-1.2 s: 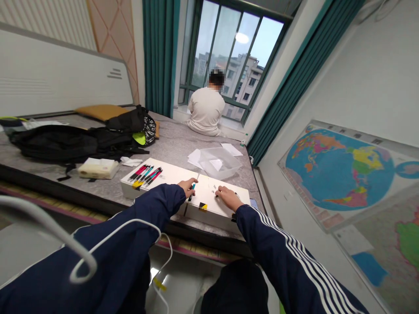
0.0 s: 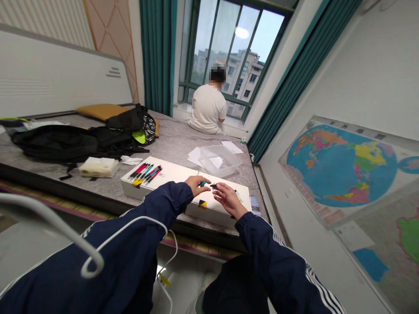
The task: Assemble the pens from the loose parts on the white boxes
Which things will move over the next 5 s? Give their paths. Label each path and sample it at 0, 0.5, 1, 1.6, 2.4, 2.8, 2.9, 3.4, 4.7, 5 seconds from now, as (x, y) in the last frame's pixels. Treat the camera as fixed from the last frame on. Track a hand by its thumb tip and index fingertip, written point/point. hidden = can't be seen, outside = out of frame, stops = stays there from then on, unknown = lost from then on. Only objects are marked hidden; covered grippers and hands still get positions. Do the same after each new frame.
teal pen barrel with black grip: (202, 184) (196, 179) (193, 182) (193, 185) (197, 188) (195, 186) (197, 187) (195, 186) (191, 183) (193, 182)
left hand: (211, 189)/(210, 183) (207, 181)/(206, 180) (202, 187)/(200, 185) (201, 190)/(199, 187) (204, 192)/(202, 190) (203, 191)/(202, 189) (203, 191)/(202, 189) (202, 191)/(202, 188) (199, 187)/(199, 185) (201, 188)/(199, 186)
right hand: (219, 187)/(218, 185) (223, 183)/(223, 187) (215, 188)/(215, 188) (229, 190)/(229, 190) (237, 198)/(234, 196) (234, 196)/(233, 196) (233, 195)/(232, 196) (233, 193)/(232, 193) (213, 182)/(212, 181) (211, 177)/(209, 177)

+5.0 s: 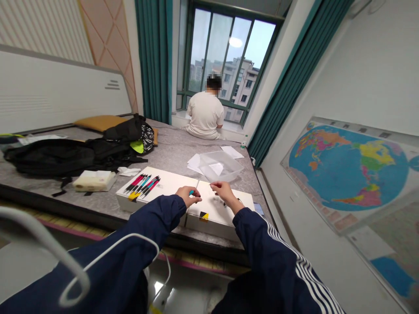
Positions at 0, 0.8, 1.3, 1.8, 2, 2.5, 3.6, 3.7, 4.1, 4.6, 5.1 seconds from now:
teal pen barrel with black grip: (192, 193) (201, 194) (195, 193) (196, 188) (194, 187) (192, 189) (195, 191) (195, 191) (196, 190) (193, 189) (191, 191)
thin ink refill: hidden (244, 206) (244, 206) (235, 199) (232, 197) (226, 192) (201, 189) stops
left hand: (201, 199)/(199, 197) (212, 199)/(208, 199) (206, 197)/(202, 197) (204, 192)/(203, 190) (204, 190)/(202, 188) (201, 193)/(199, 190) (203, 196)/(202, 194) (203, 196)/(202, 194) (203, 195)/(203, 192) (201, 194)/(200, 192) (198, 196)/(198, 193)
right hand: (211, 186)/(210, 186) (213, 192)/(212, 190) (208, 196)/(206, 193) (235, 196)/(237, 192) (233, 199)/(234, 194) (226, 182)/(226, 183) (206, 186)/(204, 185) (206, 185)/(205, 184) (204, 188)/(203, 189) (217, 186)/(217, 186) (216, 192)/(216, 191)

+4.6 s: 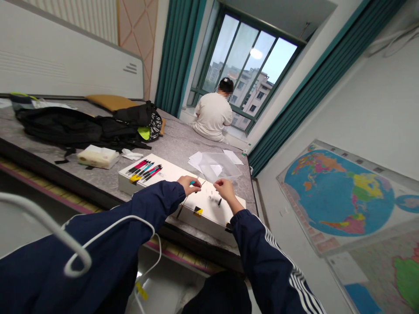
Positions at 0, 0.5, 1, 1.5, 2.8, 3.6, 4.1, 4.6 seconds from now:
left hand: (200, 190)/(200, 188) (197, 191)/(197, 188) (197, 192)/(197, 189) (197, 193)/(197, 190) (198, 197)/(198, 194) (198, 198)/(198, 196) (198, 196)/(199, 194) (197, 193)/(197, 191)
right hand: (215, 185)/(215, 186) (213, 192)/(212, 191) (218, 199)/(216, 197) (228, 202)/(226, 202) (225, 200)/(223, 197) (213, 195)/(213, 195) (211, 195)/(211, 195) (216, 200)/(214, 201)

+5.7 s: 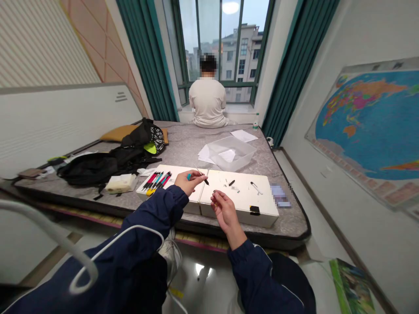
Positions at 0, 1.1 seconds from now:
teal pen barrel with black grip: (197, 178) (212, 185)
left hand: (208, 176)/(203, 178) (224, 183)/(217, 184)
right hand: (217, 194)/(217, 192) (226, 196)/(225, 194)

